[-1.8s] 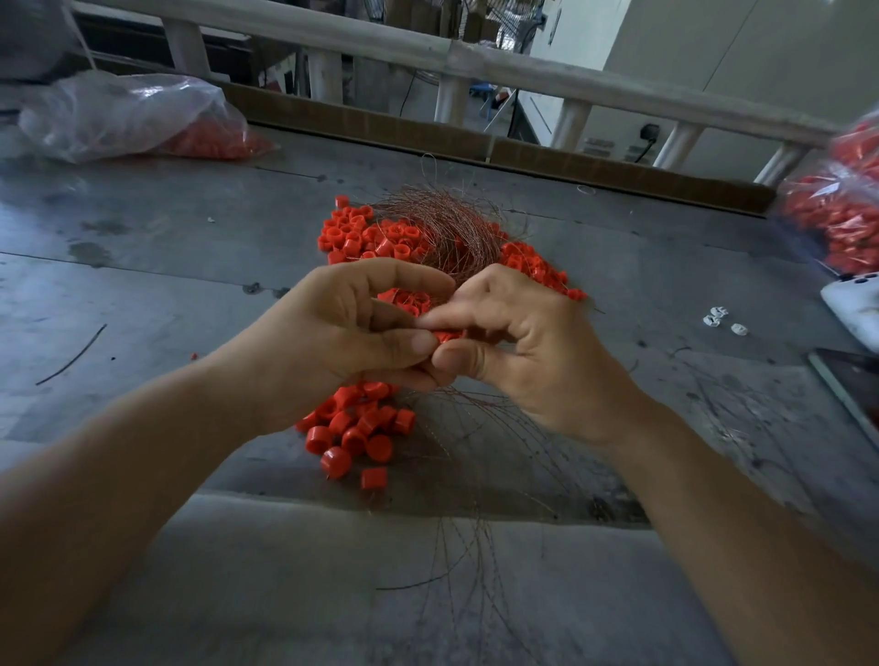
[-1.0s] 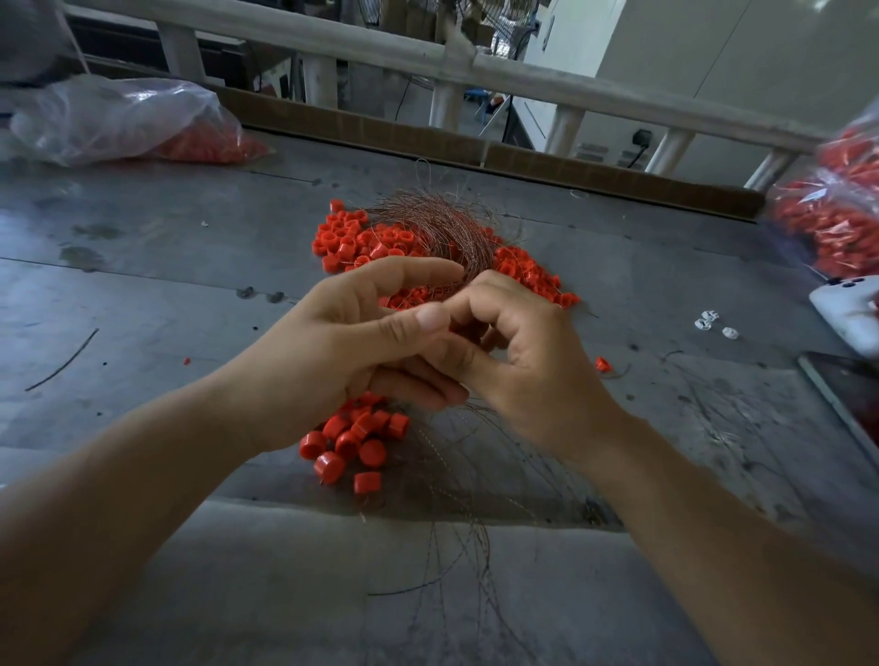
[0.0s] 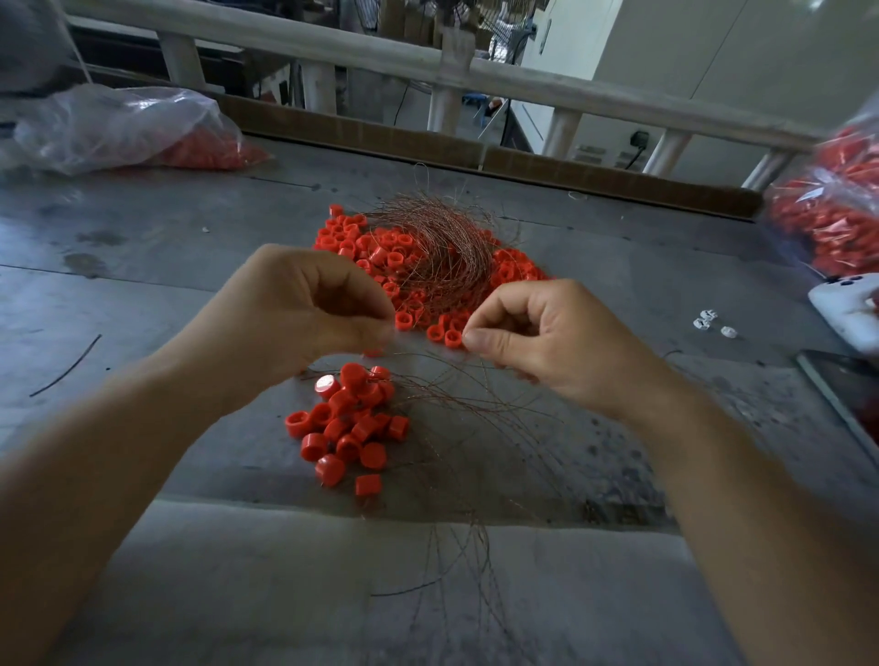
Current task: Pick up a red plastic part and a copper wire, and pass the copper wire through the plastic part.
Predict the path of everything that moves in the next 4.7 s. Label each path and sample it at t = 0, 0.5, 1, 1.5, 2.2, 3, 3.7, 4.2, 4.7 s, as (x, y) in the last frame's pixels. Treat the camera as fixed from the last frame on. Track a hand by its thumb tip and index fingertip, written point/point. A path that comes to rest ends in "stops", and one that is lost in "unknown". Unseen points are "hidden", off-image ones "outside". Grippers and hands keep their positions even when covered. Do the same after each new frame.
thin copper wire: (431, 341) (427, 358) hidden hidden hidden hidden hidden hidden hidden
thin copper wire: hidden hidden hidden (490, 282) (479, 301) (447, 302) (474, 288) (477, 268) (515, 276)
left hand: (398, 344)/(404, 322) (403, 354)/(402, 357) (338, 301)/(356, 268) (340, 293)/(354, 275) (393, 301)/(392, 300) (445, 329)/(457, 292) (456, 343)/(464, 304) (429, 322)/(435, 314) (466, 366)/(469, 352)
right hand: (451, 342)/(461, 349) (438, 393)/(450, 395) (466, 312)/(472, 325) (492, 282)/(497, 298) (478, 295)/(481, 309) (458, 296)/(437, 307) (502, 259)/(501, 271) (535, 239)/(536, 241) (588, 212)/(579, 211)

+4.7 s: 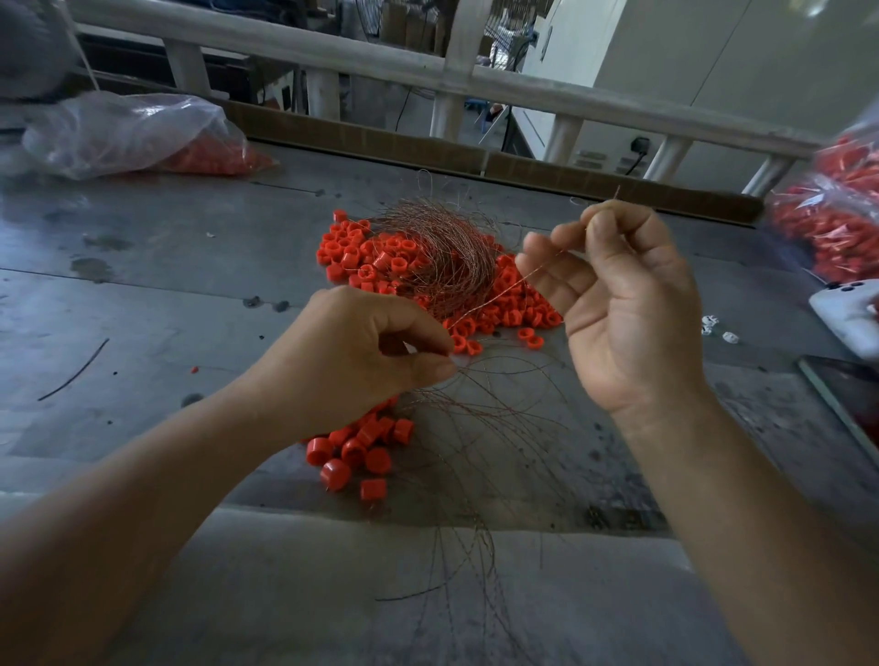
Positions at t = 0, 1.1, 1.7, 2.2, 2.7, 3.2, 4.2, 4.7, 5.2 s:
red plastic cap: hidden (429, 314) (425, 316) (440, 303) (440, 302) (435, 297) (435, 308) (434, 308) (439, 314)
thin copper wire: (519, 282) (451, 313) (445, 323) (456, 309) (457, 307) (455, 309) (494, 359) (491, 359) (498, 361)
small red plastic insert: hidden hidden hidden hidden hidden hidden (526, 335) (523, 335) (548, 272)
left hand: (470, 371)/(473, 357) (437, 343)/(450, 299) (446, 349)/(437, 309) (425, 330)/(448, 292) (426, 325)/(448, 289) (419, 322)/(452, 283) (420, 330)/(455, 310) (420, 328)/(454, 306) (426, 332)/(458, 311)
right hand: (592, 218)/(582, 218) (460, 311)/(450, 308) (440, 324)/(437, 322) (455, 312)/(449, 310) (454, 308)/(447, 306) (458, 310)/(445, 296) (536, 283)/(540, 290) (516, 326)/(517, 322) (541, 272)/(544, 264)

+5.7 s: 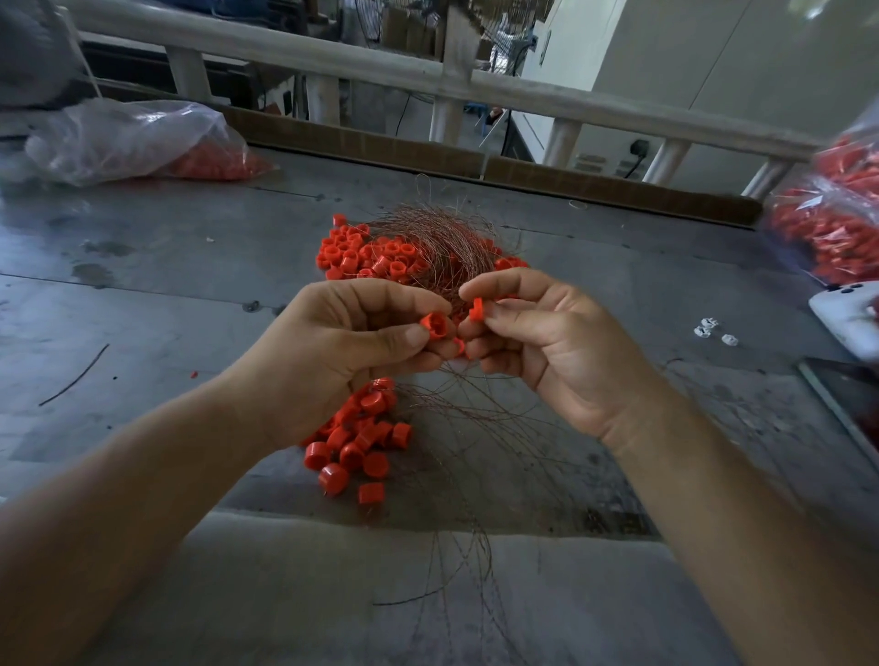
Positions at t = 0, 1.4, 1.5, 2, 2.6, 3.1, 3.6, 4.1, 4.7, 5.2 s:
red plastic cap: (434, 325) (428, 334) (427, 336) (433, 343) (438, 347) (443, 352) (442, 351) (440, 350) (302, 378) (296, 373)
thin copper wire: (474, 378) hidden hidden hidden hidden hidden hidden hidden (428, 355) (425, 361)
small red plastic insert: (477, 310) (436, 331) (436, 333) (438, 341) (442, 346) hidden hidden hidden hidden hidden
left hand: (419, 344)/(459, 319) (422, 348)/(439, 320) (423, 348)/(441, 321) (426, 359)/(453, 345) (428, 363)/(455, 324) (432, 359)/(459, 304) (451, 385)/(469, 290) (441, 337)/(473, 298) (371, 285)/(401, 248) (371, 335)/(380, 305)
right hand: (471, 312)/(460, 297) (435, 340)/(430, 303) (435, 341)/(431, 306) (434, 347)/(435, 323) (427, 354)/(434, 319) (421, 361)/(402, 339) (416, 368)/(421, 372) (414, 374)/(416, 333) (457, 359)/(456, 354) (453, 353)/(474, 361)

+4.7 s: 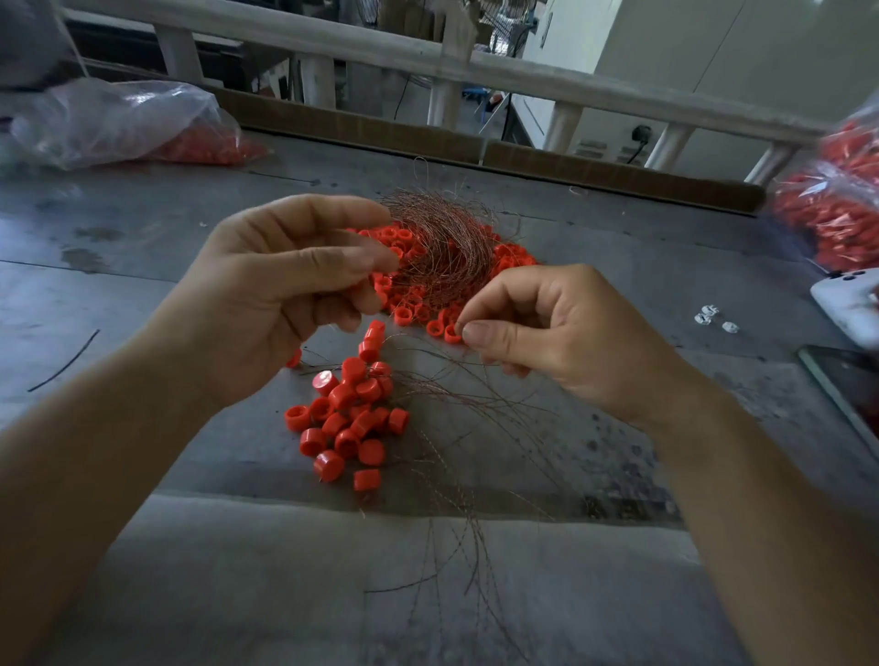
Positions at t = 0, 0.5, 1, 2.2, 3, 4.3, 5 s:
red plastic cap: (293, 358) (288, 356) (321, 381) (341, 362) (341, 362) hidden hidden
thin copper wire: (423, 336) (421, 344) (430, 355) hidden hidden hidden hidden
thin copper wire: hidden hidden hidden hidden hidden (441, 308) (434, 278)
left hand: (363, 264)/(394, 226) (366, 318)/(375, 287) (378, 379)/(397, 338) (357, 309)/(386, 282) (367, 310)/(374, 298) (439, 315)/(431, 313) (395, 309)/(405, 282)
right hand: (452, 341)/(451, 337) (449, 336)/(470, 343) (450, 383)/(474, 377) (459, 345)/(482, 347) (455, 349)/(475, 351) (440, 314)/(434, 305) (474, 290)/(457, 270)

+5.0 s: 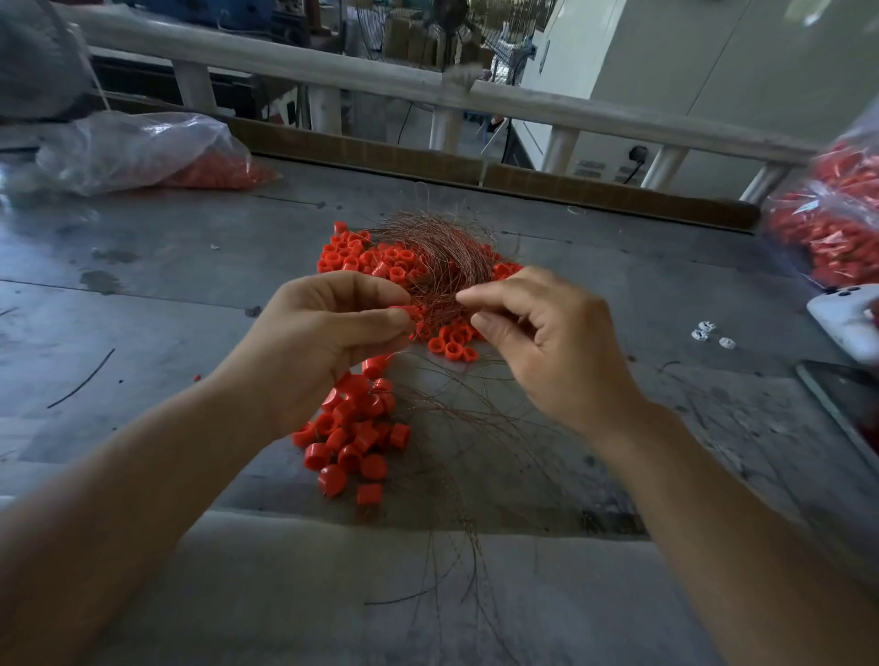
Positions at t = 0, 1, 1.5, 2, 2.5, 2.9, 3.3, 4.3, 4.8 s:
red plastic cap: (411, 314) (422, 313) (425, 320) (426, 316) (433, 312) (429, 309) (437, 326) (420, 307) (425, 314)
thin copper wire: (437, 299) (454, 299) (459, 303) (446, 328) (455, 322) (452, 317) (458, 352) (481, 366) (484, 366)
small red plastic insert: hidden hidden hidden hidden hidden hidden hidden (533, 349) (517, 299)
left hand: (399, 330)/(409, 304) (410, 340)/(441, 306) (417, 350)/(442, 310) (428, 349)/(447, 313) (410, 334)/(448, 310) (409, 336)/(447, 303) (421, 351)/(454, 318) (405, 329)/(436, 301) (413, 336)/(443, 307)
right hand: (474, 311)/(458, 291) (466, 297)/(463, 279) (469, 295)/(469, 300) (449, 325)/(446, 329) (457, 321)/(455, 326) (457, 321)/(448, 320) (433, 363)/(459, 335) (528, 351)/(516, 333) (504, 307)/(501, 282)

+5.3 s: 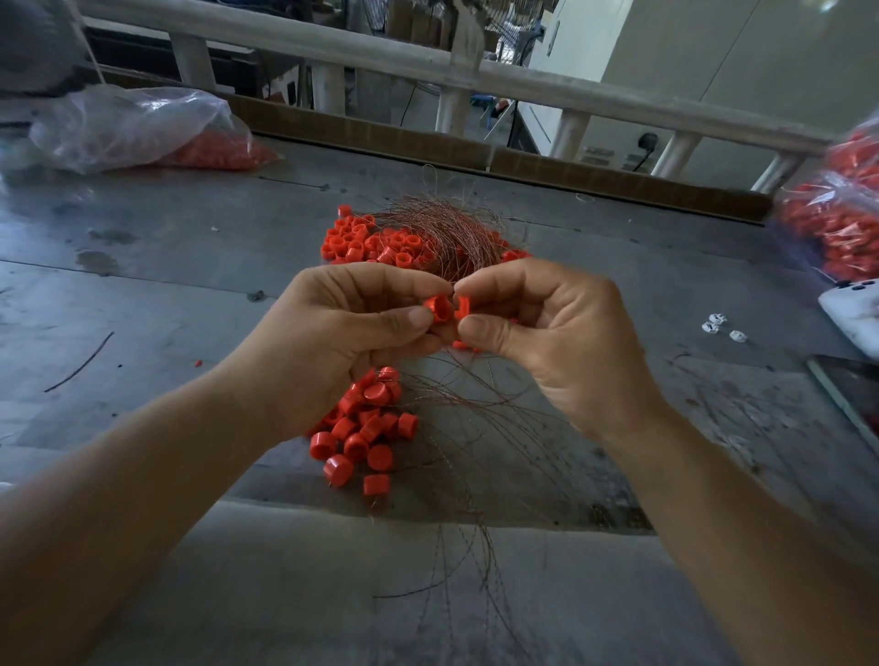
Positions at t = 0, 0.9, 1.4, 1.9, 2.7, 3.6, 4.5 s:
red plastic cap: (438, 308) (439, 325) (444, 336) (445, 327) (447, 351) hidden (313, 361)
thin copper wire: (474, 371) (468, 382) hidden hidden hidden hidden (431, 353)
small red plastic insert: (461, 308) (449, 322) (450, 334) (449, 327) hidden hidden hidden
left hand: (425, 330)/(458, 302) (434, 341)/(451, 316) (442, 351)/(464, 329) (438, 345)/(467, 326) (456, 372)/(475, 312) (477, 348)/(478, 278) (396, 335)/(399, 321)
right hand: (457, 331)/(450, 294) (441, 337)/(442, 281) (442, 351)/(440, 313) (436, 339)/(437, 288) (425, 366)/(407, 317) (405, 372)/(416, 334) (452, 363)/(446, 361)

